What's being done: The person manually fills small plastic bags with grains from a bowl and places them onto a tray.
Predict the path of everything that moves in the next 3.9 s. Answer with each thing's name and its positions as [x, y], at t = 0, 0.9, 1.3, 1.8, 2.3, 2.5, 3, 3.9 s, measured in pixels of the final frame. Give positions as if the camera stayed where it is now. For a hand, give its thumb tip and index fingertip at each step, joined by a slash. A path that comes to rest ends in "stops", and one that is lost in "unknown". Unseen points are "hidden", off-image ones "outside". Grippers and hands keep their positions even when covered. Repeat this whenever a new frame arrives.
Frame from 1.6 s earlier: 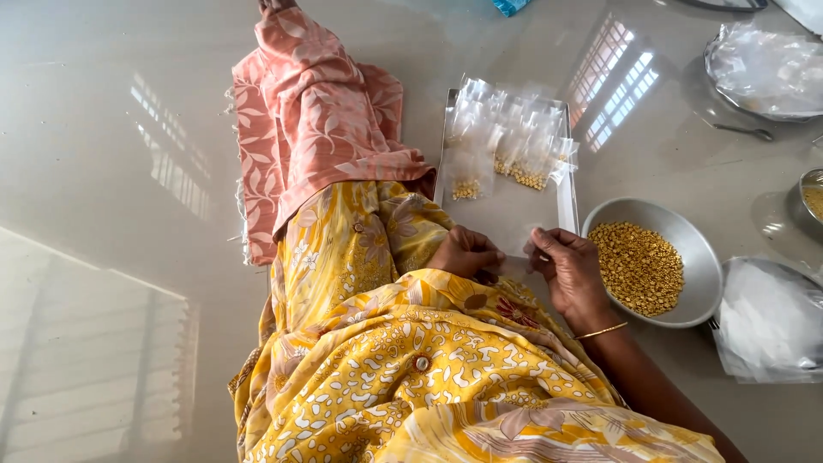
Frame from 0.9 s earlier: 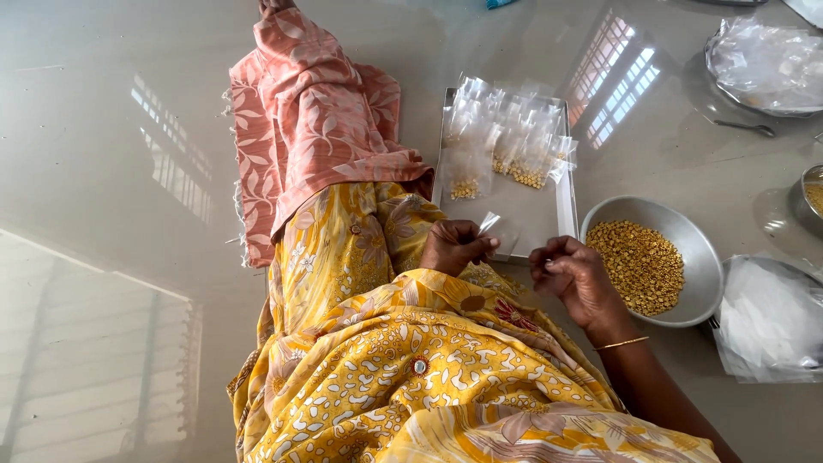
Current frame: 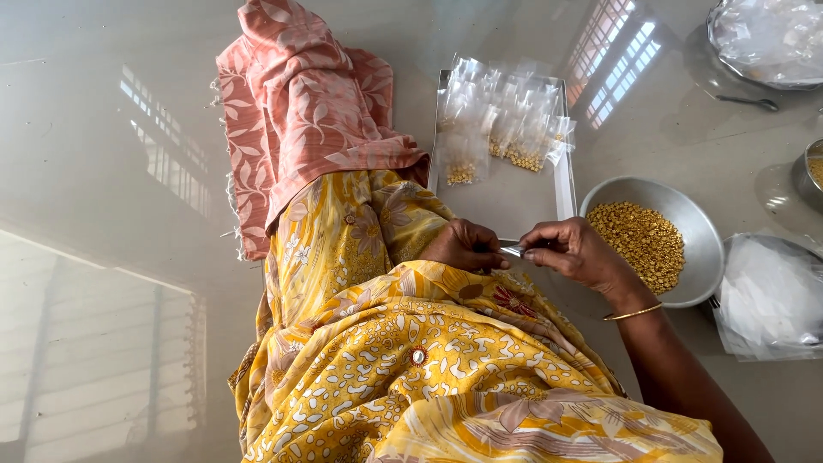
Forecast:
handful of yellow grains: hidden hidden hidden [620, 258] [617, 255] [546, 266] [525, 260] hidden
left hand: [505, 264]/[498, 266] [485, 254]/[498, 244] [493, 251]/[498, 247] [488, 253]/[497, 250] [481, 260]/[492, 255] [487, 265]/[491, 260] [508, 274]/[524, 257] [504, 268]/[504, 262]
right hand: [530, 257]/[520, 250] [564, 240]/[564, 237] [594, 271]/[588, 252] [627, 252]/[618, 246] [626, 244]/[618, 241] [564, 260]/[555, 260] [535, 257]/[521, 246] [525, 248]/[523, 242]

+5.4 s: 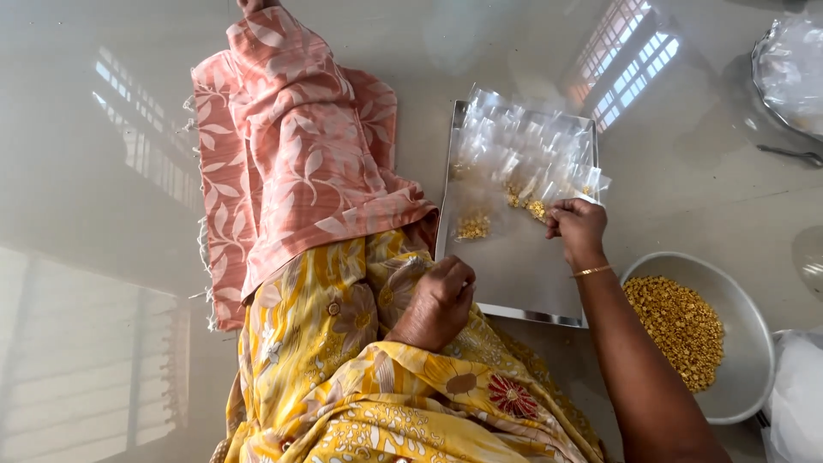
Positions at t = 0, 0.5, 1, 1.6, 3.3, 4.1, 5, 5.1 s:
small clear plastic bag: [547, 199] [529, 193] [549, 196] [572, 212] hidden hidden hidden hidden
small clear plastic bag: hidden hidden hidden hidden hidden [487, 323] [480, 344] [480, 344]
left hand: [469, 284]/[470, 280] [473, 294]/[469, 288] [474, 293]/[466, 292] [489, 314]/[473, 315] [481, 317]/[490, 313] [483, 337]/[474, 341] [490, 341]/[479, 328] [489, 338]/[478, 325]
right hand: [551, 207]/[549, 208] [532, 208]/[531, 206] [561, 190]/[564, 174] [588, 357]/[576, 335] unknown

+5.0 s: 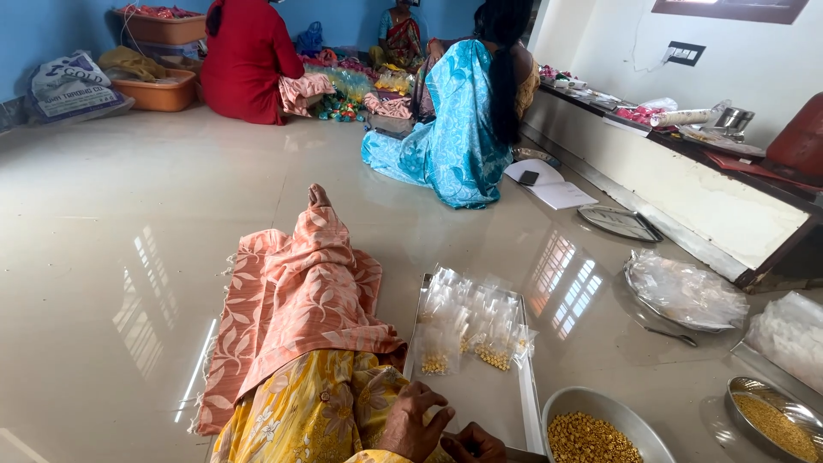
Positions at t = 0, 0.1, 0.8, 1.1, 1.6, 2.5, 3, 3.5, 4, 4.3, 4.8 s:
small clear plastic bag: [444, 433] [444, 433] [446, 430] [447, 425] [447, 410] [461, 410] [477, 414] [480, 413] [474, 413] [473, 402] [481, 359]
handful of yellow grains: hidden hidden hidden hidden hidden hidden [563, 414] [488, 418] hidden hidden hidden
left hand: [450, 414]/[442, 406] [449, 409]/[441, 401] [444, 412]/[441, 421] [434, 415]/[433, 415] [432, 405]/[443, 398] [456, 404]/[458, 403] [474, 424]/[468, 415] [475, 431]/[479, 415] [478, 431]/[468, 414] [465, 393]/[466, 392] [446, 362]/[447, 350]
right hand: [448, 438]/[456, 446] [448, 437]/[458, 447] [452, 437]/[463, 447] [453, 432]/[465, 442] [532, 402]/[528, 400] [590, 417]/[586, 412] [576, 412]/[562, 404] [498, 412]/[487, 397] [491, 408]/[488, 389] [483, 420]/[477, 390] [490, 364]/[485, 362]

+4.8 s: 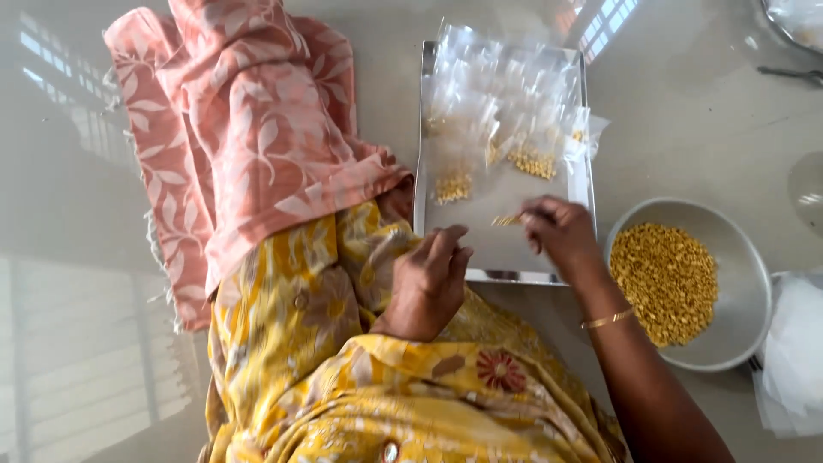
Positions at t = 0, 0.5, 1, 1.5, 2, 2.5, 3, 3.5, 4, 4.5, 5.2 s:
small clear plastic bag: [513, 216] [528, 143] [527, 129] [571, 134] [571, 134] hidden hidden hidden hidden hidden hidden
small clear plastic bag: hidden hidden hidden hidden outside [811, 300] [524, 317] [513, 324] [523, 314] [540, 308] [540, 306]
left hand: [466, 253]/[466, 237] [467, 254]/[454, 252] [470, 262]/[458, 259] [471, 267]/[456, 259] [494, 277]/[483, 274] [522, 304]/[514, 300] [523, 304]/[503, 255] [507, 288]/[490, 287] [493, 296]/[504, 291] [521, 306]/[520, 301] [526, 306]/[513, 295]
right hand: [524, 219]/[518, 217] [531, 147]/[533, 147] [546, 142]/[550, 118] [799, 305]/outside outside [811, 285]/[815, 278] [540, 301]/[546, 304] [518, 313]/[533, 316] [564, 295]/[568, 282] [607, 266]/[610, 250] [634, 263]/[624, 262]

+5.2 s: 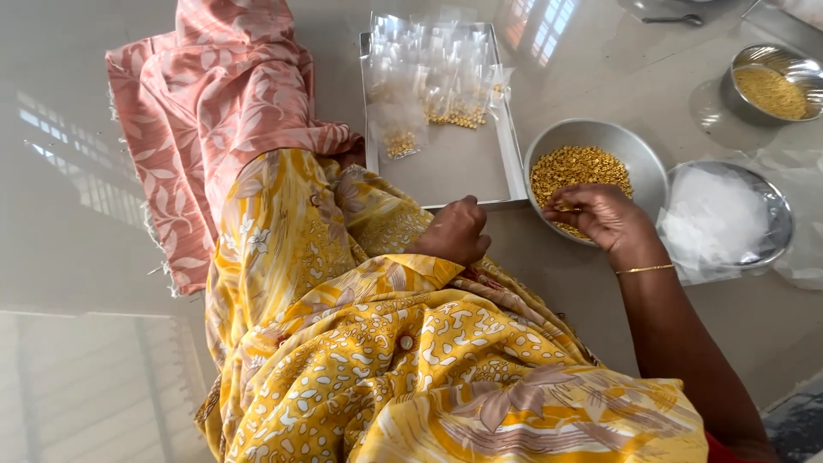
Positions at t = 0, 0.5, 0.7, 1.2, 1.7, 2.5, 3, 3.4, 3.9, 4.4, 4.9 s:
small clear plastic bag: [485, 218] [488, 223] [486, 225] [483, 214] [457, 183] [450, 111] [443, 102] stops
small clear plastic bag: hidden hidden hidden hidden hidden hidden hidden hidden [681, 219] [610, 180] [460, 200]
handful of yellow grains: [566, 210] [498, 221] hidden hidden hidden hidden hidden hidden hidden hidden hidden
left hand: [483, 238]/[472, 233] [483, 247]/[494, 219] [485, 245]/[491, 223] [483, 202]/[456, 212] [427, 182]/[423, 168] [409, 191]/[399, 183] [406, 195]/[398, 184] [411, 193]/[400, 187] [417, 194]/[404, 193] [455, 207]/[455, 201] [450, 207]/[450, 214]
right hand: [567, 193]/[560, 193] [511, 220]/[487, 222] [504, 216]/[487, 218] [498, 223]/[488, 201] [478, 183]/[473, 181] [459, 119]/[456, 117] [523, 124]/[524, 111] [692, 206]/[719, 195] [669, 232]/[685, 211] [632, 174]/[625, 173] [487, 201]/[477, 201]

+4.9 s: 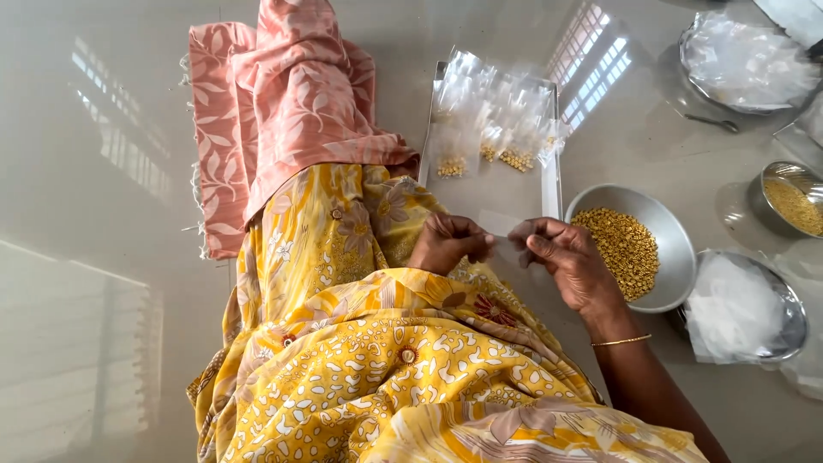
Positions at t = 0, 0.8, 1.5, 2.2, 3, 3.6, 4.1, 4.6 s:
small clear plastic bag: [503, 234] [493, 237] [506, 244] [500, 245] [514, 263] [508, 250] [507, 236] [472, 222]
handful of yellow grains: hidden hidden hidden hidden [604, 257] [521, 252] hidden hidden
left hand: [491, 239]/[489, 245] [500, 246]/[473, 247] [487, 262]/[506, 250] [482, 261]/[493, 257] [509, 270]/[500, 257] [495, 271]/[498, 259] [500, 233]/[488, 228] [462, 214]/[458, 208]
right hand: [530, 240]/[520, 239] [503, 244]/[505, 243] [510, 251]/[512, 240] [574, 269]/[575, 247] [615, 248]/[604, 244] [536, 252]/[511, 247] [506, 255]/[509, 225] [486, 220]/[481, 215]

